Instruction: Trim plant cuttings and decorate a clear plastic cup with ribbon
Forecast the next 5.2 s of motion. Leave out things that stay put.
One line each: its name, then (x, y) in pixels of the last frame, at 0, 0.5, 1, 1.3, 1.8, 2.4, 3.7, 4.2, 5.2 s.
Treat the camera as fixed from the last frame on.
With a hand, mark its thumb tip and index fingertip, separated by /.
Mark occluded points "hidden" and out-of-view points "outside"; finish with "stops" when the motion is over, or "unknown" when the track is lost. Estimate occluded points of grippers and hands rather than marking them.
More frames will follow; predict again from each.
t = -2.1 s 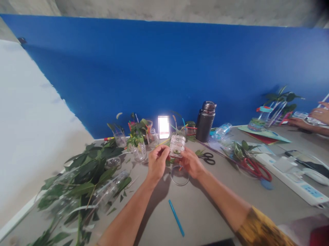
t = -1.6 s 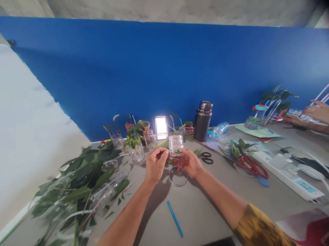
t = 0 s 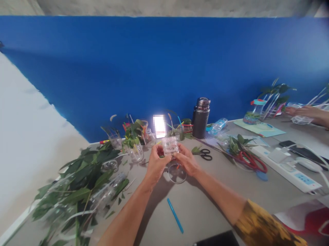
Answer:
clear ribbed plastic cup: (171, 146) (170, 144) (164, 143) (165, 144) (167, 146) (166, 144) (168, 146) stops
left hand: (171, 155)/(164, 148) (171, 152)/(173, 146) (170, 151)/(161, 144) (172, 150)/(161, 145) (174, 152)/(162, 146) (171, 151)/(162, 147) (173, 153)/(164, 147) (170, 151)/(168, 150) (167, 150)/(168, 150)
right hand: (172, 154)/(171, 148) (174, 150)/(171, 143) (174, 150)/(173, 151) (174, 149)/(172, 149) (177, 151)/(175, 155) (175, 150)/(173, 153) (179, 153)/(177, 156) (179, 152)/(178, 156) (176, 151)/(175, 154)

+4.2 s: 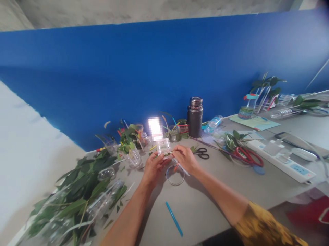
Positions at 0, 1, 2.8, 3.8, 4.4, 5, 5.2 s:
right hand: (174, 154)/(174, 158) (171, 153)/(170, 156) (167, 154)/(167, 152) (167, 154)/(168, 150) (171, 150)/(168, 150) stops

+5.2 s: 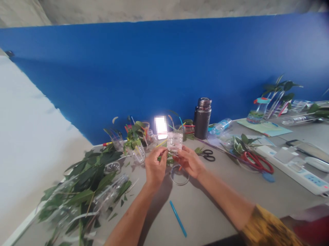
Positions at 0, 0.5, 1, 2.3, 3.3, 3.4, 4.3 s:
clear ribbed plastic cup: (175, 142) (175, 143) (174, 144) (168, 145) (169, 147) (169, 147) (173, 148)
left hand: (168, 151)/(169, 150) (167, 152)/(170, 151) (166, 152)/(169, 152) (174, 155)/(161, 147) (175, 156)/(162, 148) (174, 155)/(162, 148) (175, 157)/(167, 149)
right hand: (177, 150)/(175, 147) (176, 151)/(176, 147) (178, 149)/(178, 152) (177, 153)/(175, 152) (181, 155)/(178, 157) (180, 154)/(178, 156) (179, 156)/(178, 159)

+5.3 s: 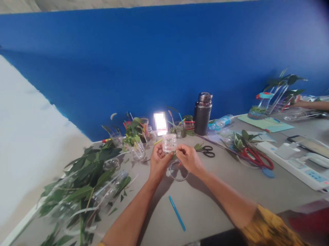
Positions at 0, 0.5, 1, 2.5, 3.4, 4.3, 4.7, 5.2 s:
clear ribbed plastic cup: (169, 144) (169, 144) (169, 144) (167, 143) (166, 142) (164, 142) (162, 141) (161, 141)
thin white ribbon strip: hidden hidden hidden (172, 150) (175, 146) stops
left hand: (174, 152)/(165, 144) (172, 150)/(167, 144) (171, 151)/(167, 146) (167, 148)/(169, 147) (162, 148)/(168, 145) (159, 149)/(166, 142) (157, 149)/(163, 144) (157, 148)/(161, 145)
right hand: (177, 153)/(176, 156) (177, 153)/(177, 156) (179, 150)/(178, 152) (176, 146)/(178, 152) (182, 143)/(181, 148) (182, 143)/(183, 147) (183, 143)/(185, 146) (185, 142)/(186, 144)

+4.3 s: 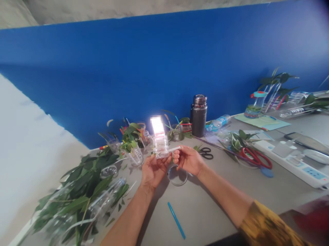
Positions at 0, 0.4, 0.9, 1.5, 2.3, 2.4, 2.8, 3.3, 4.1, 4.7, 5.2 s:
clear ribbed plastic cup: (161, 147) (159, 146) (158, 146) (156, 146) (158, 147) (158, 147) (160, 147) (164, 149) (166, 149) (169, 150) (170, 152)
left hand: (156, 154)/(163, 146) (154, 154)/(160, 149) (154, 153)/(158, 150) (151, 153)/(158, 145) (153, 152)/(161, 146) (154, 152)/(161, 145) (156, 152)/(162, 148) (162, 154)/(164, 152) (166, 153)/(164, 152) (175, 160)/(169, 153) (168, 158)/(170, 157)
right hand: (178, 147)/(179, 151) (180, 146)/(181, 150) (181, 145)/(183, 148) (182, 144)/(184, 146) (172, 152)/(174, 148) (173, 152)/(175, 148) (173, 151)/(175, 150) (172, 155)/(171, 152) (174, 155)/(170, 152) (173, 156)/(170, 155) (175, 151)/(174, 151)

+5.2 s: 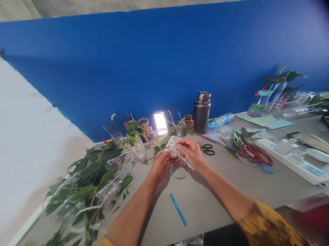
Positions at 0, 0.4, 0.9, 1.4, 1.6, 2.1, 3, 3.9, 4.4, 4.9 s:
clear ribbed plastic cup: (173, 146) (170, 143) (176, 140) (174, 141) (174, 141) (176, 140) (174, 142) (173, 143) (171, 142) (170, 141)
left hand: (171, 152)/(173, 151) (166, 149)/(172, 149) (169, 145)/(171, 148) (167, 145)/(165, 149) (166, 145)/(166, 149) (163, 146)/(164, 148) (168, 148)/(168, 148) (170, 148)/(169, 147) (168, 148)/(168, 146) (168, 147)/(161, 142)
right hand: (178, 146)/(177, 146) (175, 146)/(173, 143) (179, 145)/(175, 142) (177, 148)/(173, 143) (175, 150)/(174, 141) (174, 149)/(177, 139) (178, 149)/(172, 143) (179, 144)/(173, 147) (177, 147)/(169, 148) (175, 148)/(170, 148)

